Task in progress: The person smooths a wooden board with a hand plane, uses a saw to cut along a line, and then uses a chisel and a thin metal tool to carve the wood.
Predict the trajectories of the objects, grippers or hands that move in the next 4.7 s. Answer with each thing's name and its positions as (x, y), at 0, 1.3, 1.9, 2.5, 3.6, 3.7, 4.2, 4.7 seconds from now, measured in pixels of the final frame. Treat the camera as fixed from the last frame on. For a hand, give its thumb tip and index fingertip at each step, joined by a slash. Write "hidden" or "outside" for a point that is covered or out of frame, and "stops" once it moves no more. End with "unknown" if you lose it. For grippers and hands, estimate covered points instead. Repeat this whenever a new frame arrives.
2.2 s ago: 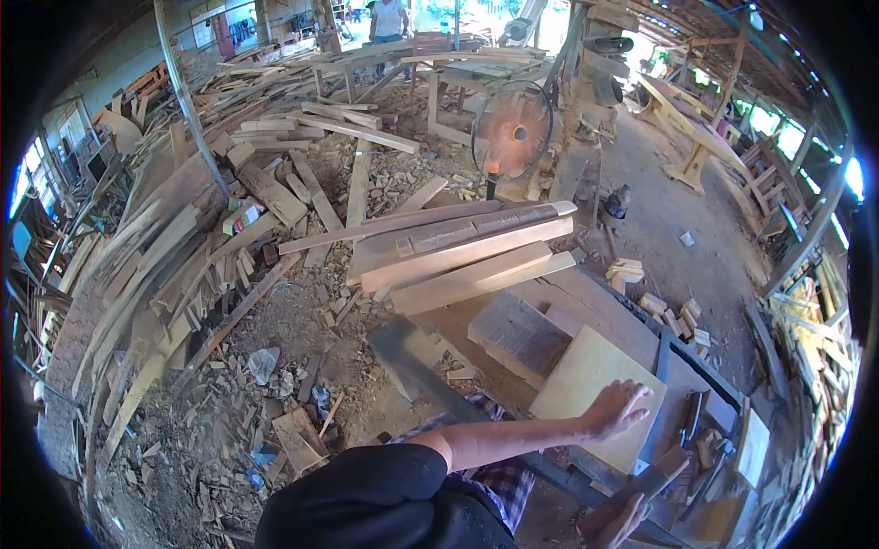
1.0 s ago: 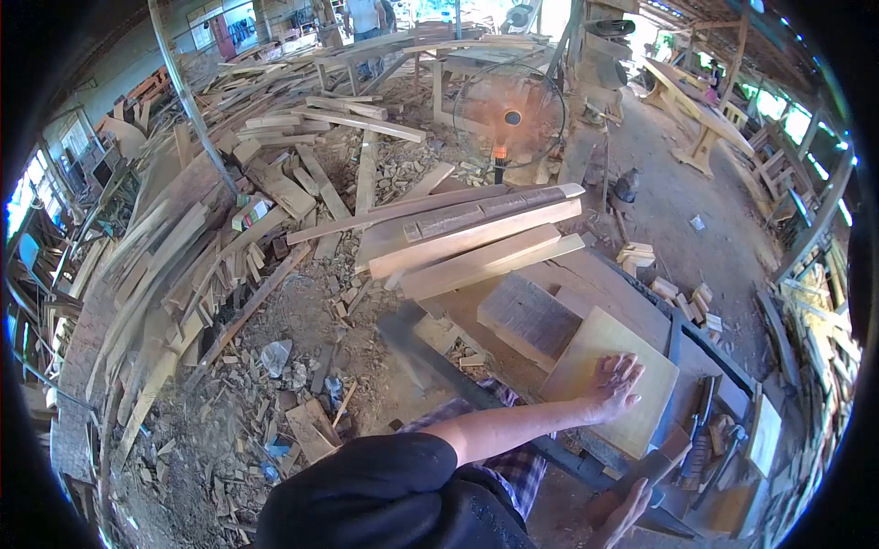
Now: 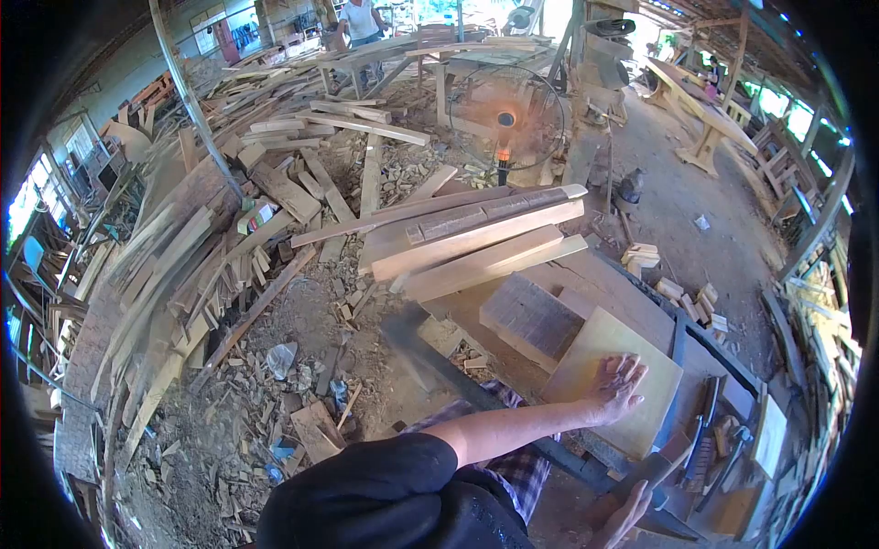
wooden sanding block with dark sandpaper: (646, 476) (656, 459) (681, 367) (674, 452) (671, 393) stops
left hand: (637, 399)/(642, 366) (653, 350)/(645, 338) (652, 343)/(641, 341) (655, 354)/(643, 342) stops
right hand: (644, 488)/(641, 483) (645, 464)/(652, 474) (671, 373)/(688, 378) (652, 469)/(676, 471) (660, 404)/(684, 403) stops

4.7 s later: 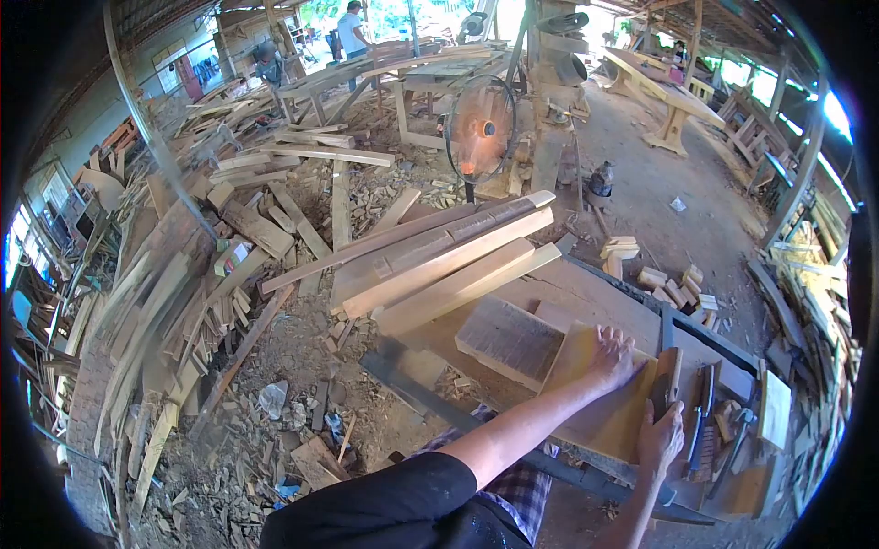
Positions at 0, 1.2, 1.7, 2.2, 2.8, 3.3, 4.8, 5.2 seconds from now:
wooden sanding block with dark sandpaper: (663, 397) (656, 382) (662, 347) (656, 365) (652, 370) (631, 421) (634, 427) (644, 375)
left hand: (646, 360)/(626, 342) (638, 348)/(624, 345) (638, 350)/(629, 350) (633, 347)/(628, 344) (631, 351)/(629, 347) (626, 350)/(626, 344) (630, 351)/(630, 348) (624, 345)/(629, 340)
right hand: (652, 405)/(673, 409) (648, 397)/(678, 385) (655, 351)/(677, 347) (647, 374)/(674, 365) (641, 381)/(663, 377) (621, 437)/(650, 430) (621, 445)/(640, 444) (633, 393)/(651, 394)

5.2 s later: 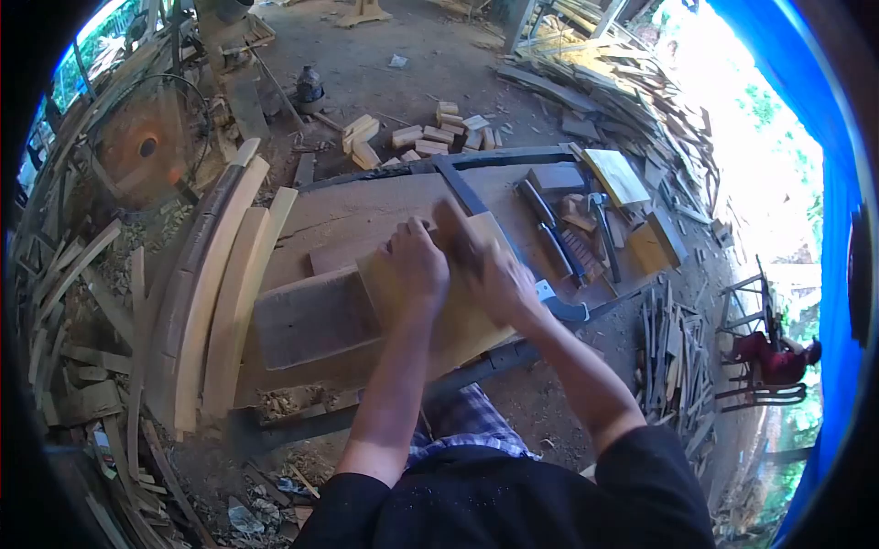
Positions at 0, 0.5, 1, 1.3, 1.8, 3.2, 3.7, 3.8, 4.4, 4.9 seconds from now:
square yellowish wooden board: (439, 298) (442, 298) (439, 301) (444, 288) (445, 289) (452, 292) stops
wooden sanding block with dark sandpaper: (467, 250) (451, 224) (432, 201) (487, 303) (486, 306) (573, 314) (480, 195) (498, 227) (498, 223) (476, 191)
left hand: (422, 235)/(422, 226) (418, 237)/(413, 222) (415, 235)/(409, 220) (416, 239)/(407, 220) (412, 233)/(408, 217) (437, 229)/(423, 220) (453, 237)/(432, 236) (455, 233)/(431, 230) (439, 227)/(431, 232) (448, 230)/(435, 232)
right hand: (470, 276)/(489, 260) (456, 250)/(475, 236) (435, 216)/(455, 206) (486, 325)/(507, 306) (485, 333)/(506, 316) (566, 326)/(589, 322) (476, 209)/(495, 198) (495, 247)/(517, 226) (501, 247)/(519, 227) (477, 207)/(493, 192)

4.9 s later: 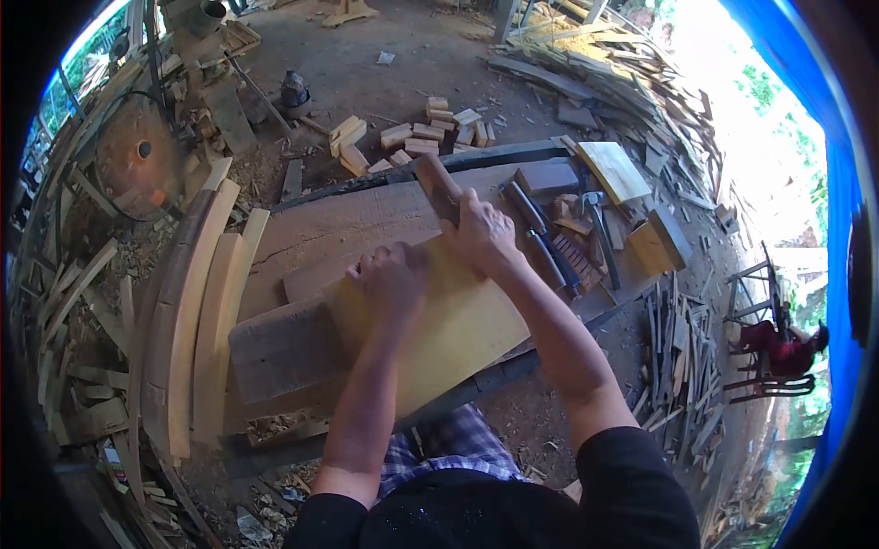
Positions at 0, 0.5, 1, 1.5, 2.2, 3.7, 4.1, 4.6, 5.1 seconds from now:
wooden sanding block with dark sandpaper: (448, 206) (436, 205) (462, 249) (564, 293) (561, 348) (565, 387) (550, 390) (559, 381) (560, 377)
left hand: (417, 253)/(405, 254) (428, 259)/(406, 251) (425, 254)/(407, 249) (427, 254)/(404, 249) (484, 267)/(453, 229) (507, 274)/(496, 271) (446, 327)/(426, 280) (485, 359)/(463, 305) (475, 367)/(498, 334)
right hand: (449, 224)/(469, 205) (436, 222)/(457, 206) (464, 276)/(488, 252) (559, 297)/(575, 284) (562, 360)/(561, 357) (563, 393)/(573, 389) (548, 400)/(560, 393) (558, 390)/(564, 381) (558, 387)/(567, 379)

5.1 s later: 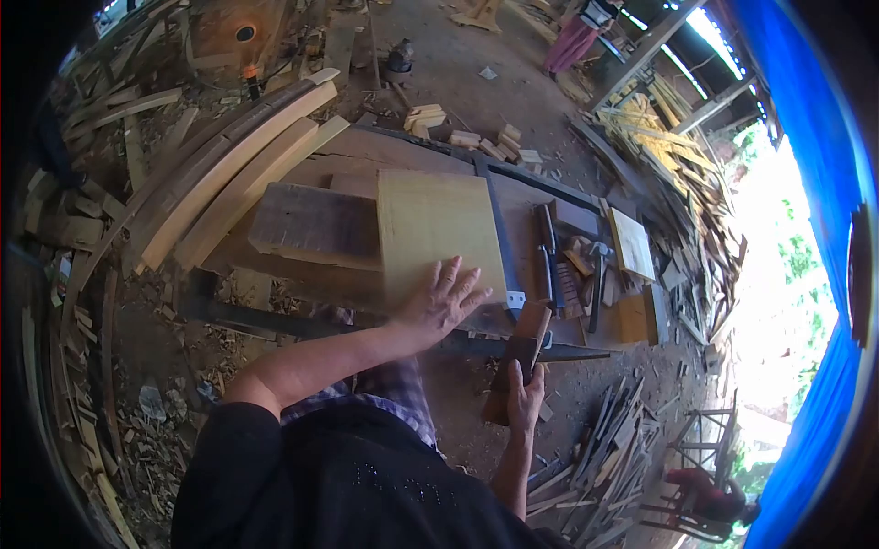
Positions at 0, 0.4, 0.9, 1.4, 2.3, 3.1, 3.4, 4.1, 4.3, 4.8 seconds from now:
square yellowish wooden board: (439, 242) (437, 246) (437, 250) (436, 247) (441, 247) (449, 244) (454, 225) stops
wooden sanding block with dark sandpaper: (519, 358) (524, 342) (511, 368) (501, 365) (496, 298) (512, 189) (501, 305) (504, 206) (505, 222) (509, 217)
left hand: (457, 307)/(488, 289) (474, 312)/(497, 286) (489, 282)/(499, 232) (431, 215)/(400, 196) (485, 191)/(473, 191) (475, 179)/(462, 182) (478, 187)/(472, 166) (471, 247)/(474, 206) (474, 247)/(475, 205) (479, 246)/(478, 204)
right hand: (515, 362)/(523, 367) (521, 344)/(529, 346) (497, 385)/(510, 381) (490, 377)/(504, 377) (483, 310)/(508, 314) (500, 203)/(522, 203) (487, 312)/(513, 307) (490, 210)/(514, 215) (492, 230)/(517, 234) (499, 228)/(527, 217)

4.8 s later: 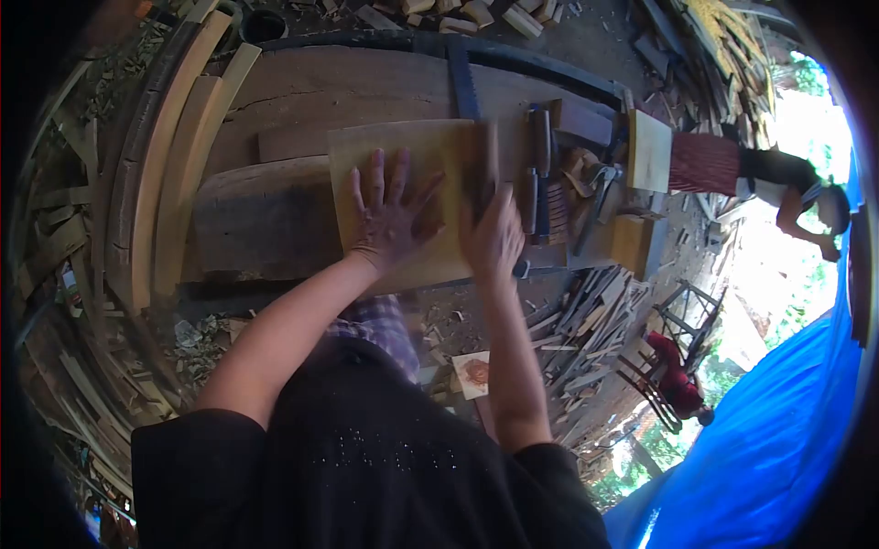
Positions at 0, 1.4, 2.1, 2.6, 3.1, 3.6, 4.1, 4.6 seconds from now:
square yellowish wooden board: (408, 203) (399, 204) (407, 209) (375, 237) (379, 235) (382, 231) hidden hidden
wooden sanding block with dark sandpaper: (481, 185) (422, 105) (435, 137) (453, 195) (455, 183) (471, 209) stops
left hand: (440, 225)/(439, 171) (429, 200)/(399, 166) (434, 205)/(402, 172) (380, 204)/(333, 189) (384, 205)/(343, 178) (386, 192)/(345, 171) unknown
right hand: (466, 204)/(505, 184) (406, 126)/(439, 97) (431, 155)/(453, 127) (454, 216)/(472, 195) (455, 185)/(470, 181) (476, 214)/(487, 208) stops

